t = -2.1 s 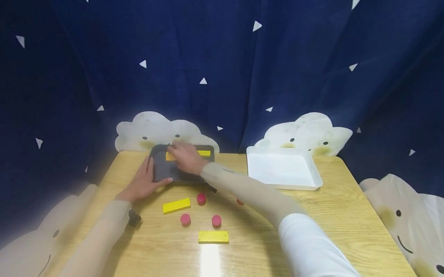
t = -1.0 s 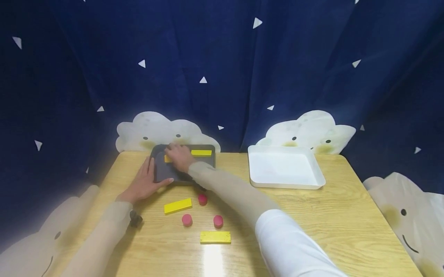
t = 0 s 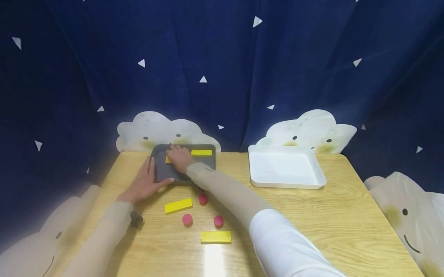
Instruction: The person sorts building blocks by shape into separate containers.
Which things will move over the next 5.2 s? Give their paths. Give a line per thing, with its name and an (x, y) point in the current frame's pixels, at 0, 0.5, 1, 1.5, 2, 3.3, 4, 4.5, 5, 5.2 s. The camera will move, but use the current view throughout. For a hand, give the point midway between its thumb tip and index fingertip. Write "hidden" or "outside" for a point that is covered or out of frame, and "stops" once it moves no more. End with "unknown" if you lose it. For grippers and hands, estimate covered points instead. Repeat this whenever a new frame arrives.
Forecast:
right hand: (173, 156) (173, 157) (174, 157) (182, 160) (190, 167) (208, 210) (211, 235) (214, 239) stops

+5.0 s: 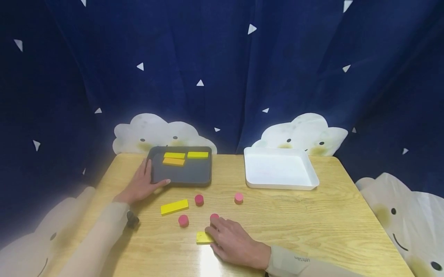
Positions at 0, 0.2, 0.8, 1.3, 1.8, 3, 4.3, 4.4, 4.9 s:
yellow rectangular block: (212, 238) (212, 238) (216, 245) (221, 244) (223, 238) (209, 187) (195, 157) (195, 157) (193, 160)
right hand: (211, 238) (212, 238) (218, 244) (222, 244) (224, 237) (212, 187) (198, 157) (197, 157) (194, 158)

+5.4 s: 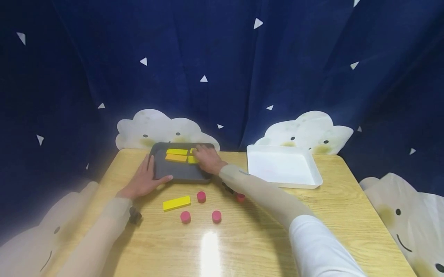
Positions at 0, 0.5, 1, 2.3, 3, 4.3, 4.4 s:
right hand: (200, 157) (200, 158) (199, 158) (194, 170) (180, 194) (175, 204) (175, 204)

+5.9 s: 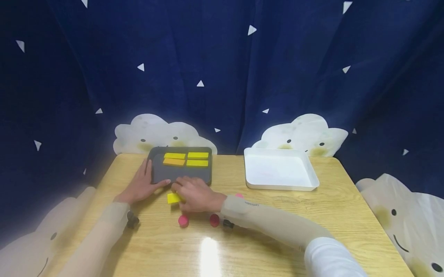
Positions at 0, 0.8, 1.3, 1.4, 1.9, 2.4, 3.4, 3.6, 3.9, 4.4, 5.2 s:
yellow rectangular block: (180, 197) (181, 181) (181, 168) (181, 166) (179, 163) (180, 168) (181, 172) stops
right hand: (180, 197) (182, 180) (183, 168) (182, 166) (181, 163) (180, 166) (181, 170) (181, 170) (181, 170) (188, 171) (215, 182)

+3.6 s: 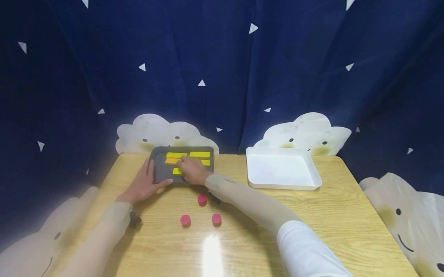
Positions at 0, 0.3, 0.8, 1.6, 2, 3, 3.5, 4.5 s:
right hand: (183, 170) (183, 169) (190, 170) (217, 181) (231, 186) (283, 185) (308, 180) unknown

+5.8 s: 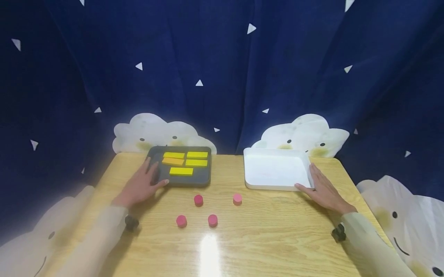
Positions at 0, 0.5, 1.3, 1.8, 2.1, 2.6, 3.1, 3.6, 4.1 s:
pink cylinder block: (182, 221) (182, 221) (182, 221) (181, 221) (181, 221) (182, 219) (193, 199) (220, 176) (245, 161)
left hand: (165, 171) (177, 187) (188, 222) (187, 225) (186, 224) (188, 221) (199, 201) (224, 179) (250, 163)

